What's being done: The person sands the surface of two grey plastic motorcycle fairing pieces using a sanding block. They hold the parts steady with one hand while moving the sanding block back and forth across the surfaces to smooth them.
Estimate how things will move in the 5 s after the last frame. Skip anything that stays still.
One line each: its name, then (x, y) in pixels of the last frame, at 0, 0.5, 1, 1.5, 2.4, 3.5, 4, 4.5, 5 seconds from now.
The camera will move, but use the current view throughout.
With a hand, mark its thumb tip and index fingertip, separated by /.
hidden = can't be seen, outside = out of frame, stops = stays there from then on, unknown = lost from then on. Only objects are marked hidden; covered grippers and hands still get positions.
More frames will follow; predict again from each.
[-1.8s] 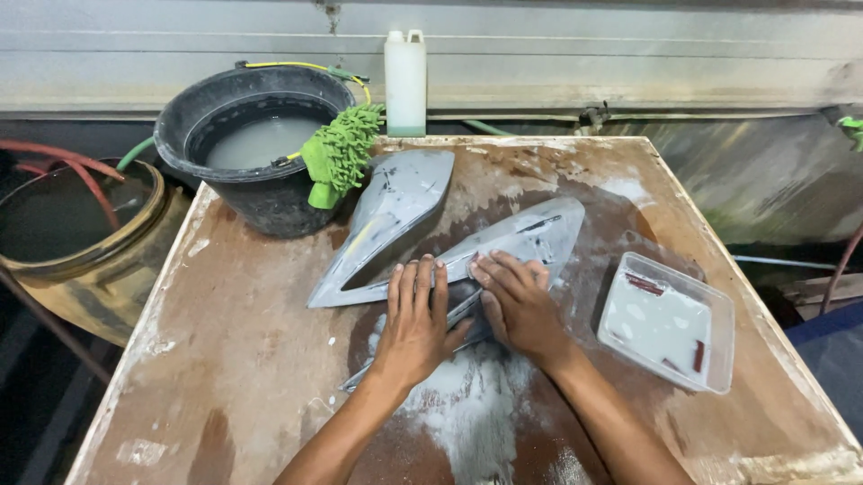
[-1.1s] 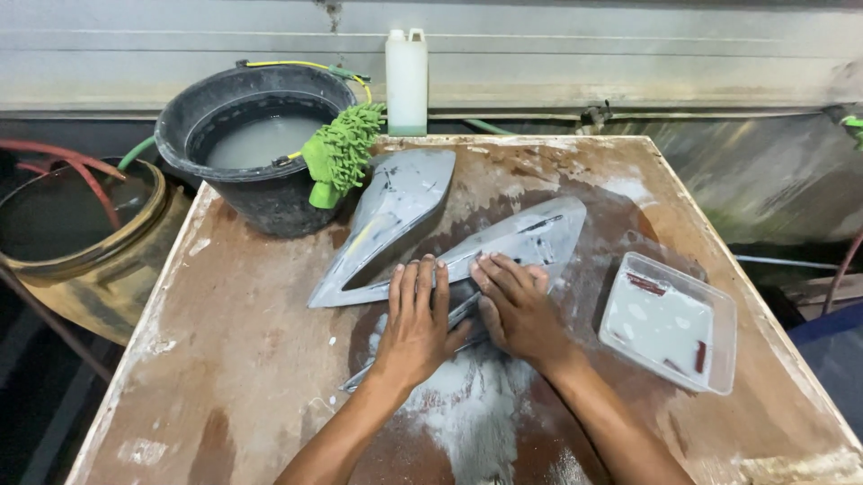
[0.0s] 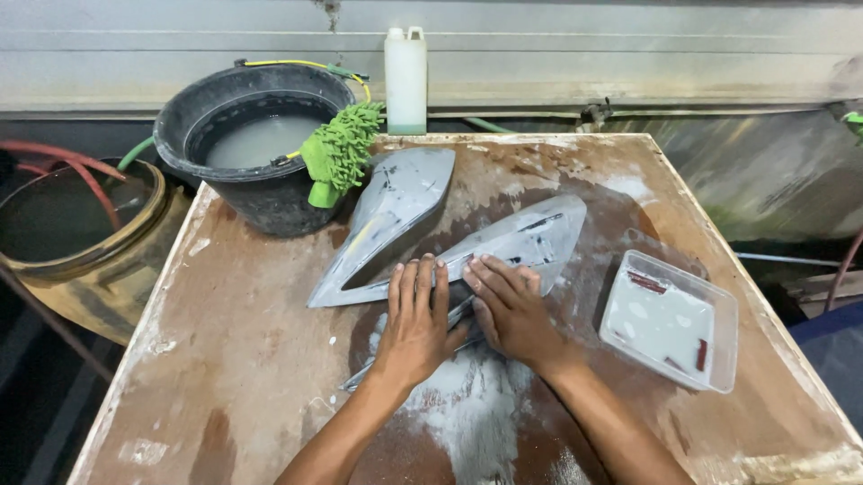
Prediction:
small piece of sandpaper: hidden hidden hidden hidden hidden (501, 234) (482, 241) (461, 248) hidden
right hand: (472, 298)/(458, 268) (508, 269)/(496, 243) (494, 283)/(483, 255) (490, 282)/(478, 257) (490, 275)/(496, 233) (494, 275)/(500, 231) (473, 299)/(482, 240) (455, 316)/(455, 262) (473, 295)/(466, 251)

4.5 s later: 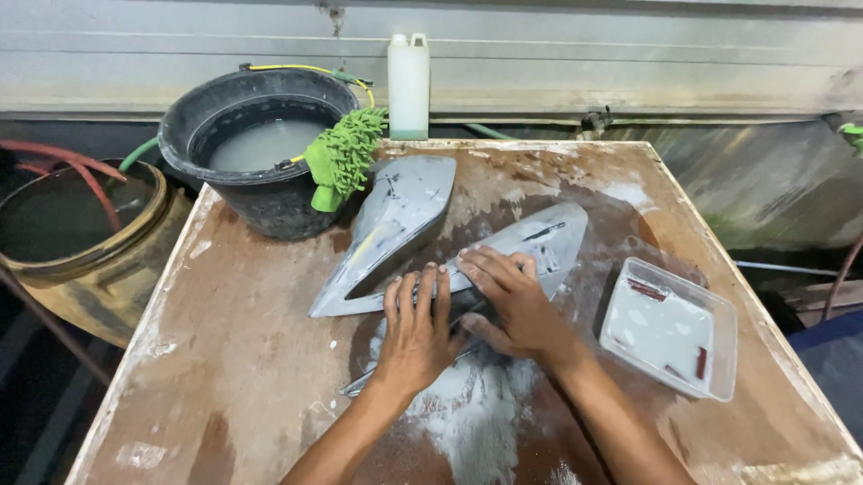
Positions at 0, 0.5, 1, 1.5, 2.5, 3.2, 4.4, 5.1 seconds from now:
right hand: (456, 321)/(457, 267) (475, 300)/(469, 256) (500, 279)/(494, 247) (515, 261)/(504, 243) (489, 282)/(475, 258) (477, 289)/(463, 263) (474, 294)/(459, 266) (483, 303)/(477, 265)

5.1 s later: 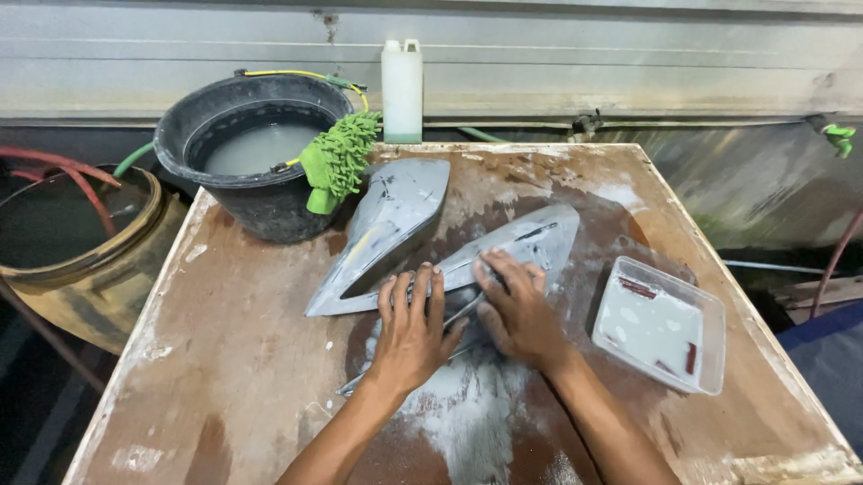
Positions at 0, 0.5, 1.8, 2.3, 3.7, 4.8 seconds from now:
right hand: (476, 303)/(470, 265) (480, 297)/(474, 263) (480, 302)/(463, 277) (500, 287)/(483, 262) (487, 302)/(469, 277) (482, 300)/(466, 272)

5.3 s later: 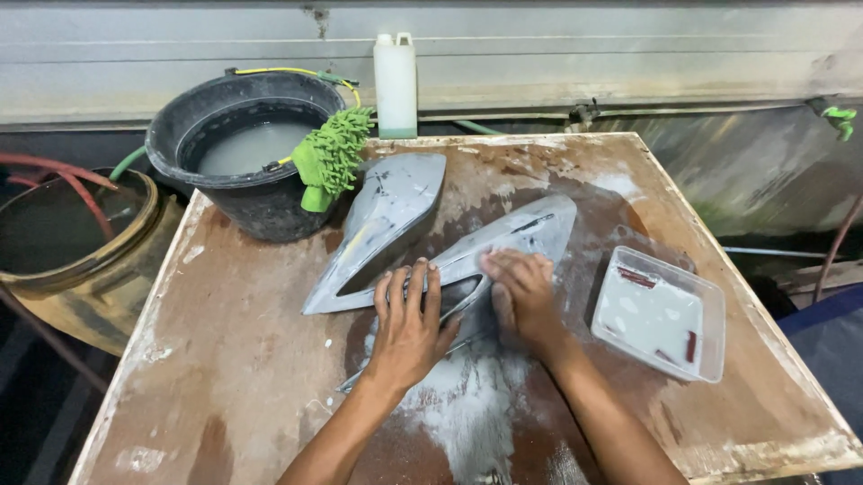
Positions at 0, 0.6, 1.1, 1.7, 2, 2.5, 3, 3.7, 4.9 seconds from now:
left hand: (457, 313)/(435, 267) (458, 310)/(434, 267) (458, 308)/(435, 266) (457, 309)/(435, 265) (460, 309)/(436, 264) (460, 320)/(435, 256) (459, 327)/(438, 249) (435, 323)/(416, 249) (448, 343)/(437, 261)
right hand: (494, 282)/(476, 258) (512, 268)/(498, 239) (489, 282)/(476, 255) (505, 268)/(491, 241) (476, 292)/(463, 264) (506, 270)/(492, 244) (486, 295)/(472, 266) (468, 304)/(458, 266) (476, 295)/(464, 266)

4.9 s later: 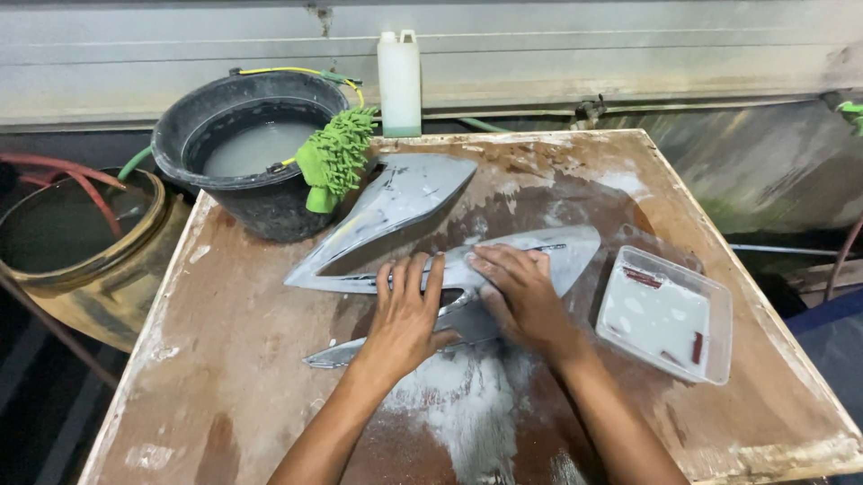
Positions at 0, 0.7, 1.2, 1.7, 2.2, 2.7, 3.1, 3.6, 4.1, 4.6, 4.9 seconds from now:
left hand: (452, 338)/(441, 256) (454, 334)/(442, 254) (459, 330)/(443, 258) (462, 323)/(443, 259) (464, 322)/(442, 258) (466, 320)/(441, 256) (464, 319)/(442, 256) (461, 320)/(442, 256) (462, 318)/(440, 258) (464, 313)/(439, 258) (461, 310)/(439, 257)
right hand: (481, 290)/(468, 262) (466, 303)/(470, 258) (470, 308)/(470, 259) (475, 304)/(473, 260) (482, 301)/(478, 262) (498, 291)/(491, 261) (503, 291)/(494, 265) (506, 299)/(497, 271) (478, 317)/(471, 290) (499, 294)/(486, 271) (481, 304)/(471, 284)

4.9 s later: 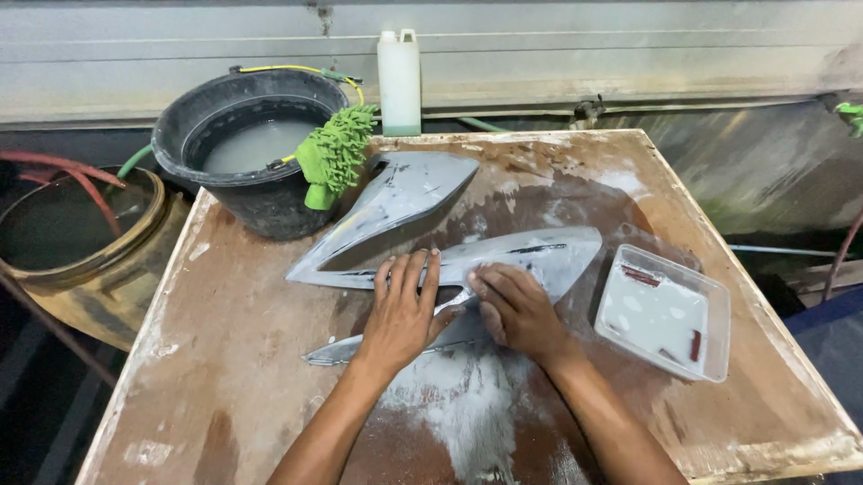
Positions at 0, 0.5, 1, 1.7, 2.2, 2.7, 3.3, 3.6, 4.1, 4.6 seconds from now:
right hand: (479, 300)/(469, 280) (495, 290)/(485, 266) (480, 297)/(470, 273) (484, 306)/(479, 261) (485, 298)/(477, 275) (503, 280)/(489, 254) (488, 295)/(478, 274) (481, 301)/(471, 278) (502, 283)/(490, 256) (480, 300)/(469, 276)

